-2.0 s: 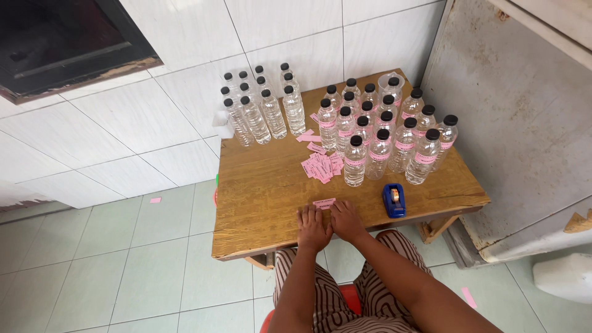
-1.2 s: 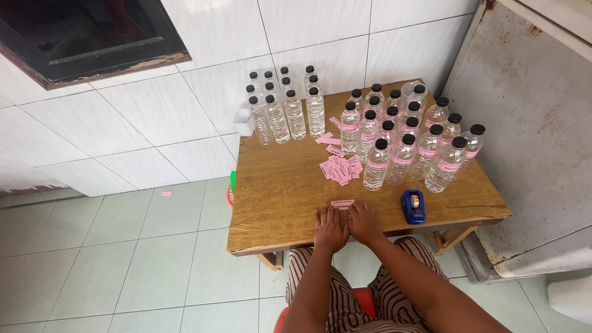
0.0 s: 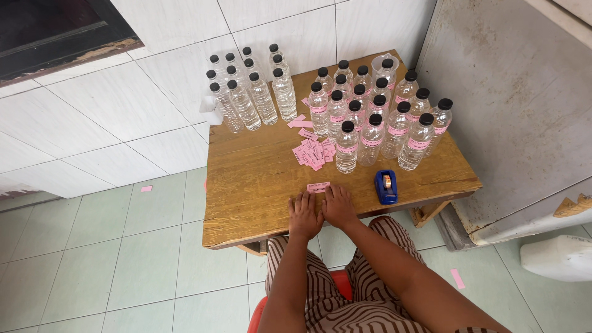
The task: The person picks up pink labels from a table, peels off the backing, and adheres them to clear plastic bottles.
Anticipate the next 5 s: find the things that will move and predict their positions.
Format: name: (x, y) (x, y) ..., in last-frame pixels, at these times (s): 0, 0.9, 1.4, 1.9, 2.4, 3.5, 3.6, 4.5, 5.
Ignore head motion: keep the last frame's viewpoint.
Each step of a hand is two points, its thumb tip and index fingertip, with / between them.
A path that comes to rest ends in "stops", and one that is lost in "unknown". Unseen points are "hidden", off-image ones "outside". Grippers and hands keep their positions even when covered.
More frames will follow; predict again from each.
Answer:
left hand: (323, 213)/(314, 193) (321, 212)/(313, 193) (322, 213)/(314, 193) (323, 213)/(314, 193) (322, 210)/(312, 191) (321, 212)/(308, 189) (321, 212)/(308, 189) (394, 201)/(377, 165) (398, 197)/(382, 164)
right hand: (323, 200)/(326, 187) (321, 200)/(324, 186) (323, 201)/(325, 186) (326, 201)/(328, 186) (322, 199)/(323, 185) (324, 200)/(327, 184) (324, 202)/(328, 184) (392, 181)/(394, 183) (398, 182)/(397, 186)

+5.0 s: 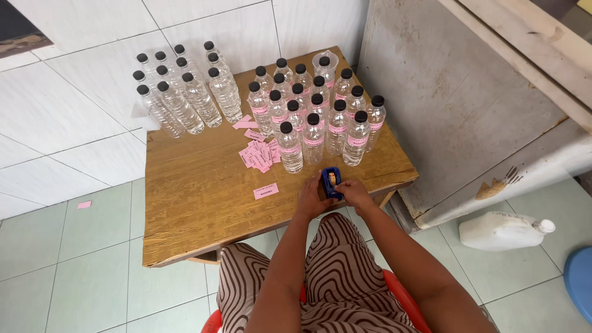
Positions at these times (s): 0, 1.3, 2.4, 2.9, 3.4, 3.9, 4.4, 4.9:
strip of clear tape: hidden hidden (338, 195) (337, 199) (338, 208) (338, 212) (340, 214) (343, 215)
left hand: (337, 202)/(320, 169) (333, 202)/(318, 169) (335, 201)/(320, 168) (334, 202)/(318, 169) (334, 201)/(317, 168) (335, 202)/(318, 169) (336, 202)/(318, 170) (324, 192)/(321, 186)
right hand: (336, 186)/(336, 189) (334, 188)/(340, 192) (339, 197)/(342, 201) (338, 204)/(341, 206) (341, 216)/(343, 218) (343, 223)/(344, 225) (343, 230)/(343, 232) (346, 229)/(346, 232)

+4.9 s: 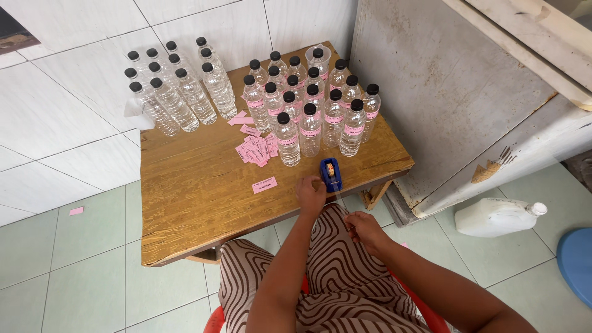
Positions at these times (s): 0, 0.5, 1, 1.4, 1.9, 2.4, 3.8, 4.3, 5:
strip of clear tape: (341, 203) (339, 202) (341, 204) (341, 206) (335, 206) (284, 204) (257, 191) stops
left hand: (321, 183)/(318, 177) (328, 179)/(334, 191) (335, 180)/(335, 193) (334, 184)/(334, 190) (319, 185)/(323, 186) (266, 191)/(268, 194) (236, 189)/(229, 190) (246, 193)/(241, 189) (243, 190)/(242, 190)
right hand: (345, 217)/(344, 220) (346, 219)/(344, 222) (345, 222)/(343, 223) (346, 224)/(345, 227) (344, 224)/(344, 226) (307, 218)/(308, 217) (273, 189)/(276, 188) (274, 196)/(277, 195) (272, 185)/(282, 186)

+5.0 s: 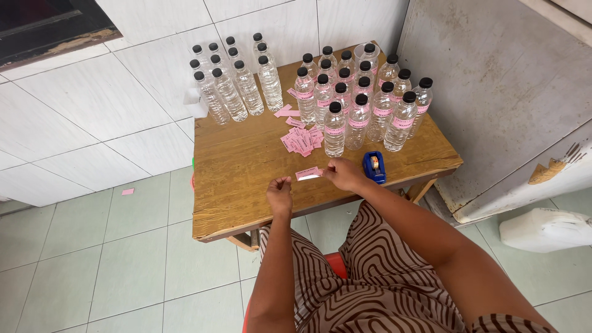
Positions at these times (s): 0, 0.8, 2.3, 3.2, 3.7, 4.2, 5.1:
pink paper label: (307, 173) (307, 173) (309, 172) (310, 175) (311, 178) (327, 193) (324, 195)
strip of clear tape: (306, 177) (308, 173) (310, 174) (312, 174) (320, 177) (330, 190) (327, 193)
left hand: (290, 177)/(288, 177) (295, 175)/(294, 176) (296, 178)/(293, 179) (299, 175)/(293, 176) (299, 177)/(289, 177) (313, 193)/(303, 192) (311, 195)/(298, 196)
right hand: (321, 172)/(329, 175) (318, 165)/(326, 170) (318, 165)/(326, 168) (322, 169)/(330, 173) (343, 181)/(346, 181) (315, 190)/(319, 194) (321, 199)/(323, 200)

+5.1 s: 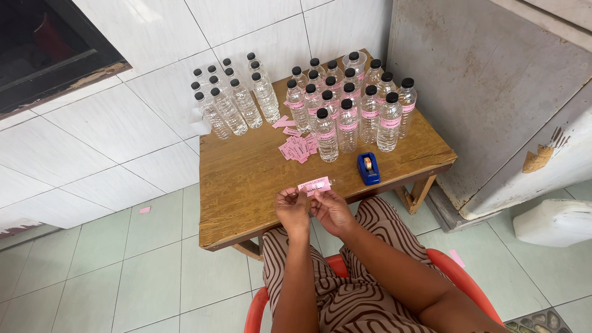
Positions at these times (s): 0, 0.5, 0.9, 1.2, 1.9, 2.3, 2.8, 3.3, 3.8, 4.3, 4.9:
pink paper label: (314, 186) (322, 183) (320, 186) (318, 188) (316, 188) (313, 187) (304, 176) (287, 168) (286, 170) (284, 168) (276, 136)
strip of clear tape: (319, 185) (324, 183) (322, 186) (320, 188) (318, 188) (315, 186) (307, 175) (289, 166) (287, 169) (286, 167) (277, 135)
left hand: (305, 188)/(293, 189) (297, 188)/(298, 186) (311, 189)/(279, 180) (305, 193)/(283, 187) (309, 191)/(289, 186) (306, 192)/(285, 187) (299, 180)/(276, 176) (282, 174)/(261, 170) (280, 175)/(262, 173) (279, 175)/(261, 173) (252, 150)/(244, 146)
right hand: (314, 191)/(317, 192) (322, 181)/(326, 183) (319, 184)/(322, 186) (318, 187)/(322, 188) (319, 185)/(323, 187) (313, 187)/(317, 189) (303, 175)/(309, 178) (285, 168)/(291, 171) (284, 169)/(290, 171) (283, 167)/(289, 167) (274, 134)/(277, 132)

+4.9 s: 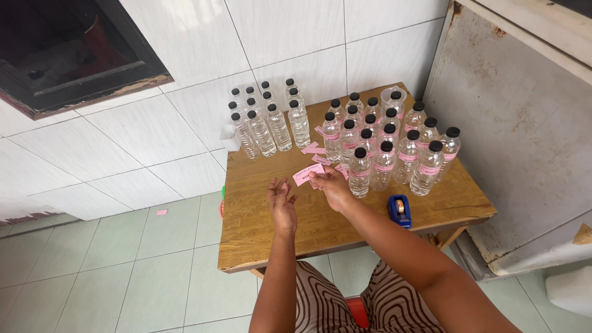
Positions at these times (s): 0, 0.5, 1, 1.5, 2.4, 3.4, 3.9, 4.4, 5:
pink paper label: (309, 174) (299, 139) (288, 108) (288, 116) (319, 203) (347, 215) (347, 216) (339, 225) (338, 239)
clear plastic bottle with black cap: (299, 125) (299, 125) (294, 122) (296, 132) (319, 213) (326, 211) (320, 217) (327, 230) (331, 238)
strip of clear tape: (310, 173) (300, 139) (289, 108) (289, 116) (320, 202) (348, 215) (348, 216) (340, 225) (339, 239)
left hand: (284, 186)/(275, 178) (266, 149)/(278, 140) (294, 132)/(284, 112) (298, 121)/(290, 109) (321, 201)/(310, 193) (338, 215)/(319, 198) (317, 210)/(310, 203) (304, 229)/(309, 217) (309, 259)/(314, 210)
right hand: (307, 172)/(310, 170) (298, 138)/(303, 138) (287, 108)/(291, 104) (284, 116)/(287, 113) (314, 202)/(316, 192) (345, 213)/(350, 207) (345, 215)/(350, 207) (339, 224)/(345, 217) (335, 239)/(340, 236)

